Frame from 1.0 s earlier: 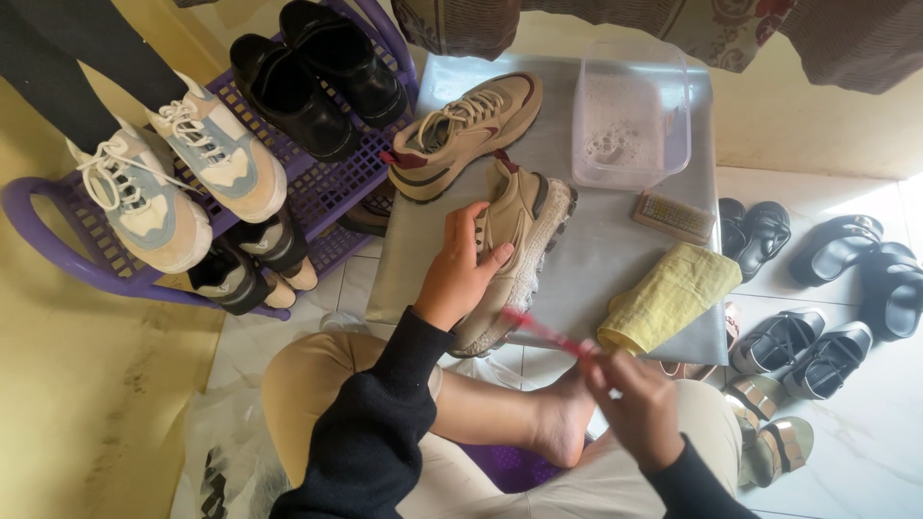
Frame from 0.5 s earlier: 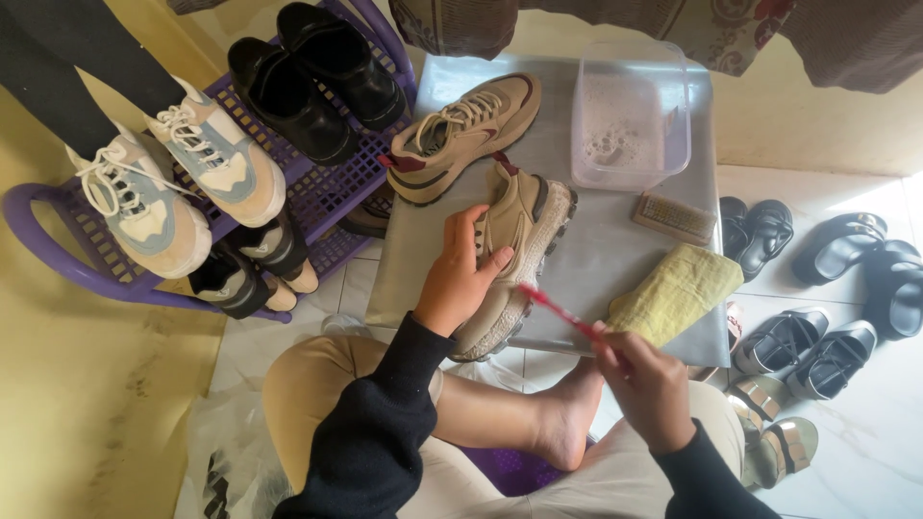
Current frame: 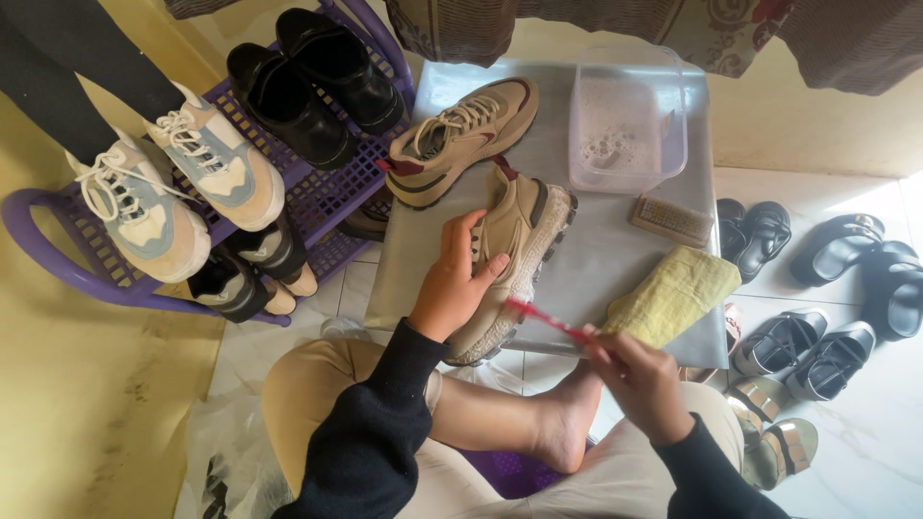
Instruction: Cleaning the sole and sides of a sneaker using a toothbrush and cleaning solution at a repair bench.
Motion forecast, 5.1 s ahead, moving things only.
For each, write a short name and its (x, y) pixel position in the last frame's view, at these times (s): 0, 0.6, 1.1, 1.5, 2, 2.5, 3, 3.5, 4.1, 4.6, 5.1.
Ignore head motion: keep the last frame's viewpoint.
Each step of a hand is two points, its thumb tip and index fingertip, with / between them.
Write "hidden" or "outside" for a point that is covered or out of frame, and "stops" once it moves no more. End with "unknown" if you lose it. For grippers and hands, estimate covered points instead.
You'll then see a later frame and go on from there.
beige sneaker with maroon heel tab: (509, 267) (515, 273) (517, 276) (515, 273) (518, 275) (519, 277) (518, 281) (533, 287) (529, 285) (537, 290) (537, 285)
red toothbrush: (564, 329) (611, 279) (581, 308) (657, 208) (652, 168) (651, 158) stops
yellow cloth: (672, 297) (672, 297) (672, 297) (672, 297) (672, 297) (672, 297) (672, 297) (668, 296) (618, 261) (621, 276) (584, 312)
left hand: (503, 260)/(482, 213) (513, 266)/(500, 216) (514, 268)/(501, 218) (512, 265)/(497, 217) (514, 271)/(500, 220) (517, 274)/(503, 222) (512, 279)/(500, 227) (529, 292)/(518, 233) (534, 284)/(516, 239) (547, 292)/(531, 251) (533, 284)/(520, 240)
right hand: (587, 353)/(590, 348) (635, 309)/(634, 302) (603, 332)/(600, 320) (671, 258)/(670, 248) (696, 151)/(694, 154) (677, 147)/(692, 141) (729, 181)/(762, 162) (668, 274)/(692, 258) (612, 265)/(594, 221) (598, 301)/(594, 263) (570, 341)/(555, 298)

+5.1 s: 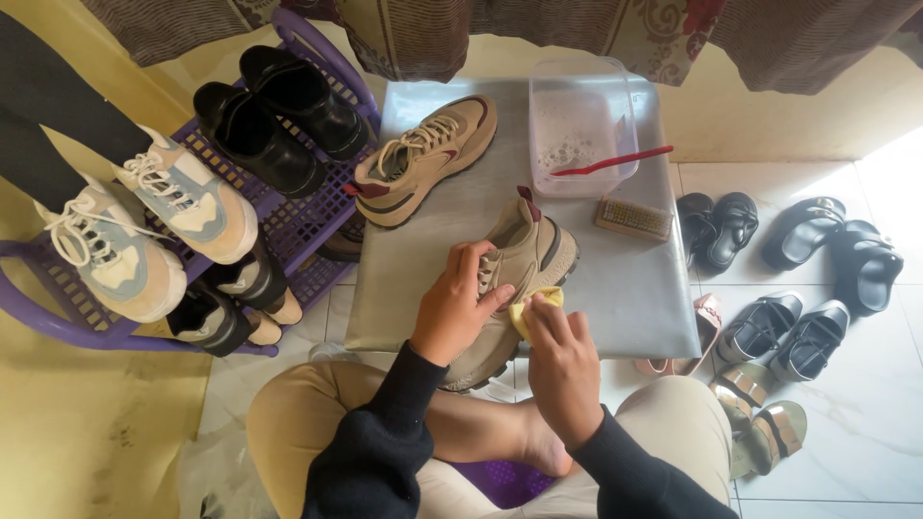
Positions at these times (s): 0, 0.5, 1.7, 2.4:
beige sneaker with maroon heel tab: (509, 291) (490, 283) (463, 280) (471, 284)
yellow cloth: (538, 314) (494, 356) (498, 382) (564, 290)
left hand: (505, 291)/(489, 249) (480, 279)/(455, 244) (449, 270)/(423, 245) (465, 277)/(437, 246)
right hand: (544, 344)/(526, 303) (508, 376)/(488, 336) (488, 407)/(458, 375) (620, 268)/(632, 223)

